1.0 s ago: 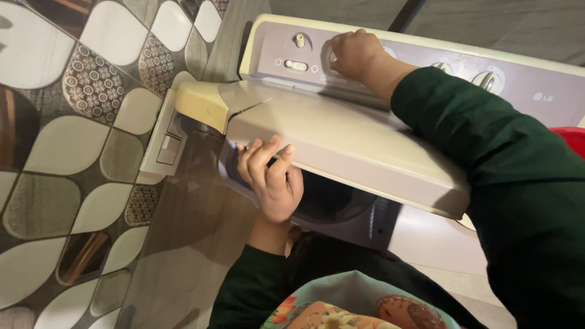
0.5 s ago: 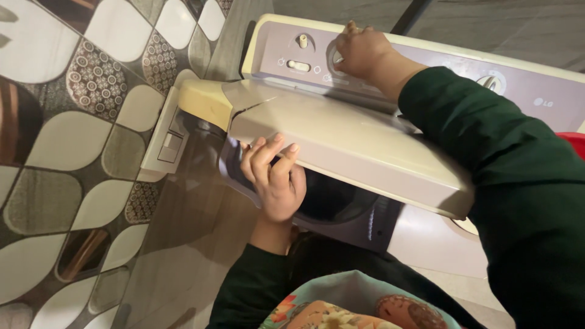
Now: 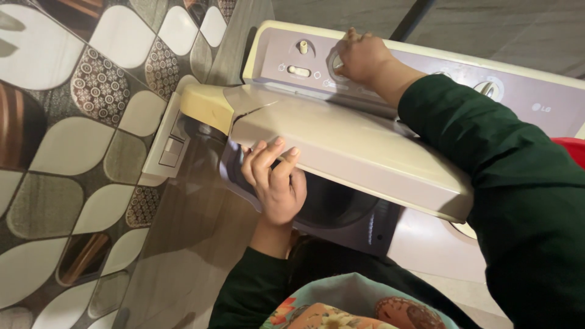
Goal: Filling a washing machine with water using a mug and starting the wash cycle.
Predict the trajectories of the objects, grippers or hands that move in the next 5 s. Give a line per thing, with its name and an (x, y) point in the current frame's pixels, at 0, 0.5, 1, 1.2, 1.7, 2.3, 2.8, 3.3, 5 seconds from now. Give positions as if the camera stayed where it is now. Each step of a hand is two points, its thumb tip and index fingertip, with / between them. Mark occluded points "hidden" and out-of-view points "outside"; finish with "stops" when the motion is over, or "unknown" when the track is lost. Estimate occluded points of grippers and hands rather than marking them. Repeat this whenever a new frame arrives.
washing machine lid: (336, 149) (339, 147) (342, 145) (341, 145) (341, 144) (342, 140) (346, 131) (355, 89) (323, 91)
red plastic mug: (573, 150) (573, 150) (573, 150) (573, 150) (573, 150) (573, 150) (573, 150) (573, 150) (547, 238)
left hand: (291, 162)/(295, 150) (292, 159)/(296, 147) (293, 157)/(299, 145) (295, 157)/(300, 145) (294, 155)/(298, 143) (295, 155)/(299, 143) (298, 145)/(307, 127) (305, 95)/(319, 59) (272, 170)/(279, 166)
right hand: (338, 72)/(345, 42) (344, 68)/(341, 45) (353, 74)/(333, 66) (354, 76)/(335, 66) (351, 69)/(338, 64) (340, 78)/(346, 70) (368, 68)/(363, 67) outside outside

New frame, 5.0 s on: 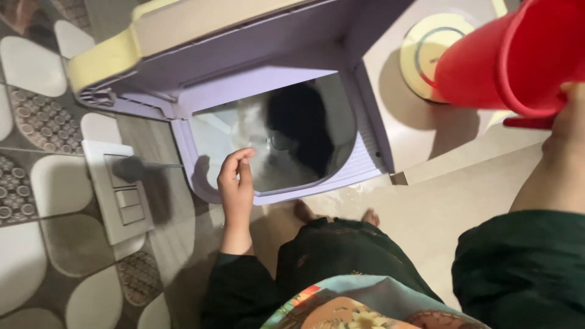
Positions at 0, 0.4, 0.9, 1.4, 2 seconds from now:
red plastic mug: (516, 60) outside outside outside outside
left hand: (245, 159)/(249, 151) (328, 172)/(335, 166) (565, 238)/(569, 235) outside outside
right hand: (575, 78)/(583, 47) outside outside outside outside

